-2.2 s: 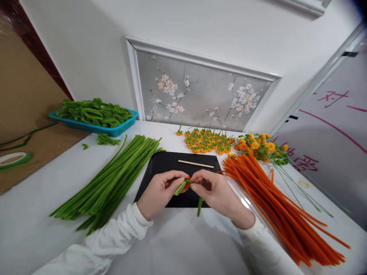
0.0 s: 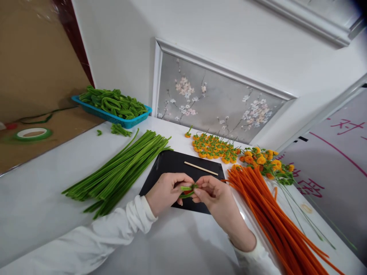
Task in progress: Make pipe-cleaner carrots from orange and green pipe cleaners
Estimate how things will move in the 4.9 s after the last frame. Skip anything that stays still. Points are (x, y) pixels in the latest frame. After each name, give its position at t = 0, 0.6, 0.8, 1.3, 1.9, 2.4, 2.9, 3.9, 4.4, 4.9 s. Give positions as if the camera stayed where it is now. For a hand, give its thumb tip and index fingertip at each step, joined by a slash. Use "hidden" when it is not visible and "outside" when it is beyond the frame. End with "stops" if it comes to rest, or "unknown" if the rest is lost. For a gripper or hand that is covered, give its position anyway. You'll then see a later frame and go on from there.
orange and green pipe-cleaner carrot: (190, 191) (189, 193) (189, 193) (188, 194) (191, 190) (194, 182) stops
left hand: (192, 185)/(196, 189) (196, 187)/(195, 191) (195, 185)/(195, 190) (196, 186)/(192, 192) (192, 182)/(195, 186) (196, 179)/(192, 181) (199, 181)/(193, 184) (198, 175)/(195, 187) (195, 183)/(192, 177) (195, 183)/(194, 183)
right hand: (194, 188)/(195, 187) (197, 187)/(193, 189) (197, 188)/(195, 191) (198, 197)/(190, 197) (198, 185)/(194, 193) (200, 182)/(198, 182) (198, 185)/(194, 184) (199, 183)/(197, 186) (201, 180)/(202, 184) (197, 186)/(199, 184)

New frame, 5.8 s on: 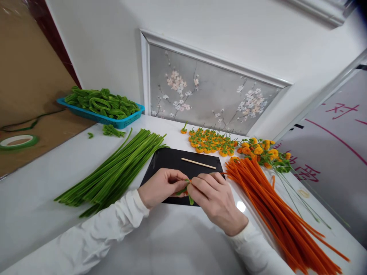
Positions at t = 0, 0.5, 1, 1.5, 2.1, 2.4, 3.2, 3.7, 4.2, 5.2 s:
orange and green pipe-cleaner carrot: (188, 186) (191, 179) (191, 182) (191, 178) (188, 180) (189, 181) (196, 165) (198, 171) stops
left hand: (195, 183)/(191, 186) (187, 180)/(193, 182) (194, 176)/(189, 184) (192, 173)/(189, 177) (192, 180)/(186, 183) (192, 183)/(190, 179) (201, 164)/(196, 164) (200, 170)/(197, 169) (197, 166)/(195, 166) (200, 167)/(196, 169)
right hand: (192, 191)/(186, 190) (193, 179)/(192, 187) (197, 179)/(194, 182) (193, 182)/(195, 193) (194, 186)/(192, 193) (197, 186)/(195, 190) (206, 164)/(197, 165) (199, 169)/(198, 170) (201, 171)/(198, 170) (201, 171)/(200, 166)

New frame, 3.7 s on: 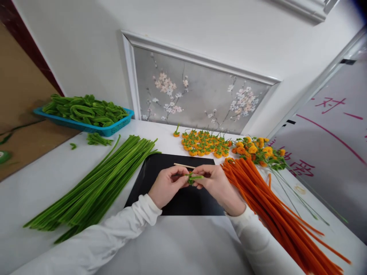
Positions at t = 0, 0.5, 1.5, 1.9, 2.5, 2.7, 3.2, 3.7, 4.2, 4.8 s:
orange and green pipe-cleaner carrot: (191, 179) (187, 178) (188, 181) (189, 183) (189, 185) (188, 187) (188, 184) (191, 182) stops
left hand: (193, 178)/(189, 177) (189, 174)/(187, 174) (191, 175)/(189, 177) (193, 177)/(189, 178) (194, 185)/(192, 181) (196, 184)/(193, 185) (193, 178)/(192, 179) (191, 179)/(193, 183) (190, 173)/(193, 173) (194, 178)/(192, 177)
right hand: (192, 177)/(190, 177) (193, 179)/(190, 178) (193, 179)/(191, 174) (194, 181)/(192, 182) (197, 182)/(191, 186) (196, 183)/(192, 187) (199, 184)/(190, 184) (195, 180)/(193, 186) (200, 175)/(198, 172) (196, 179)/(194, 180)

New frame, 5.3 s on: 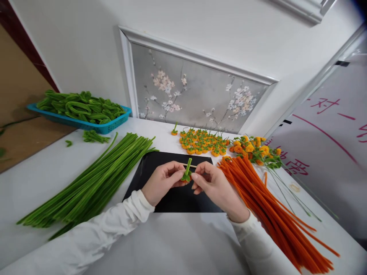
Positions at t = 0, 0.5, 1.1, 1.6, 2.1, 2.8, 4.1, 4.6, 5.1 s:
orange and green pipe-cleaner carrot: (186, 176) (186, 178) (188, 176) (185, 175) (186, 175) (191, 194) (186, 167) (179, 167) (182, 165)
left hand: (188, 171)/(185, 173) (188, 173)/(190, 173) (191, 179)/(192, 173) (187, 177)/(192, 170) (189, 180)/(191, 168) (192, 193)/(193, 186) (186, 173)/(185, 163) (184, 173)/(184, 161) (186, 176)/(185, 158)
right hand: (191, 175)/(194, 176) (188, 178)/(190, 182) (188, 181)/(192, 175) (195, 177)/(193, 166) (198, 171)/(195, 178) (199, 185)/(192, 193) (196, 175)/(193, 172) (184, 180)/(180, 184) (188, 177)/(184, 179)

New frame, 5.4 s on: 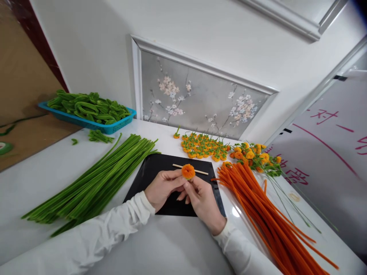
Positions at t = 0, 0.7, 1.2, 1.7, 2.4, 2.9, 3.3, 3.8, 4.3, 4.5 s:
orange and green pipe-cleaner carrot: (188, 172) (190, 179) (189, 179) (190, 178) (192, 178) (181, 172) (190, 169) (183, 179) (181, 173) (181, 176)
left hand: (190, 179)/(192, 184) (192, 182)/(192, 185) (190, 181)/(194, 179) (189, 180)/(195, 176) (190, 182)/(187, 177) (186, 177)/(188, 171) (184, 175)/(187, 168) (186, 171)/(184, 179) (183, 165)/(186, 170) (185, 170)/(184, 176)
right hand: (185, 182)/(181, 187) (193, 186)/(188, 171) (189, 186)/(187, 171) (189, 188)/(190, 170) (192, 185)/(189, 171) (188, 182)/(188, 173) (188, 177)/(186, 188) (187, 183)/(187, 194) (188, 180)/(184, 187) (188, 181)/(186, 191)

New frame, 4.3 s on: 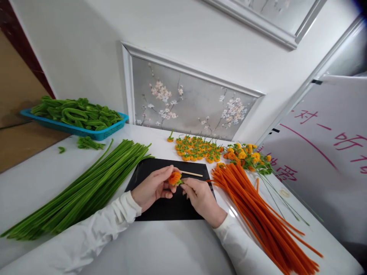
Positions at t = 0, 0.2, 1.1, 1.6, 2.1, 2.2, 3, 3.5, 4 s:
orange and green pipe-cleaner carrot: (175, 178) (176, 180) (209, 160) (189, 147) (169, 144) (168, 145) (170, 142) stops
left hand: (177, 169)/(181, 174) (179, 174)/(179, 181) (172, 167)/(180, 173) (171, 172)/(177, 179) (173, 176)/(177, 183) (173, 177)/(177, 184) (176, 176)/(177, 182) (178, 178)/(172, 179) (182, 179)/(173, 181)
right hand: (183, 184)/(180, 191) (183, 185)/(182, 195) (205, 166)/(200, 169) (196, 155)/(193, 158) (176, 138)/(176, 141) (174, 138)/(176, 141) (175, 137)/(174, 137) (177, 177)/(168, 174) (228, 175)/(228, 174)

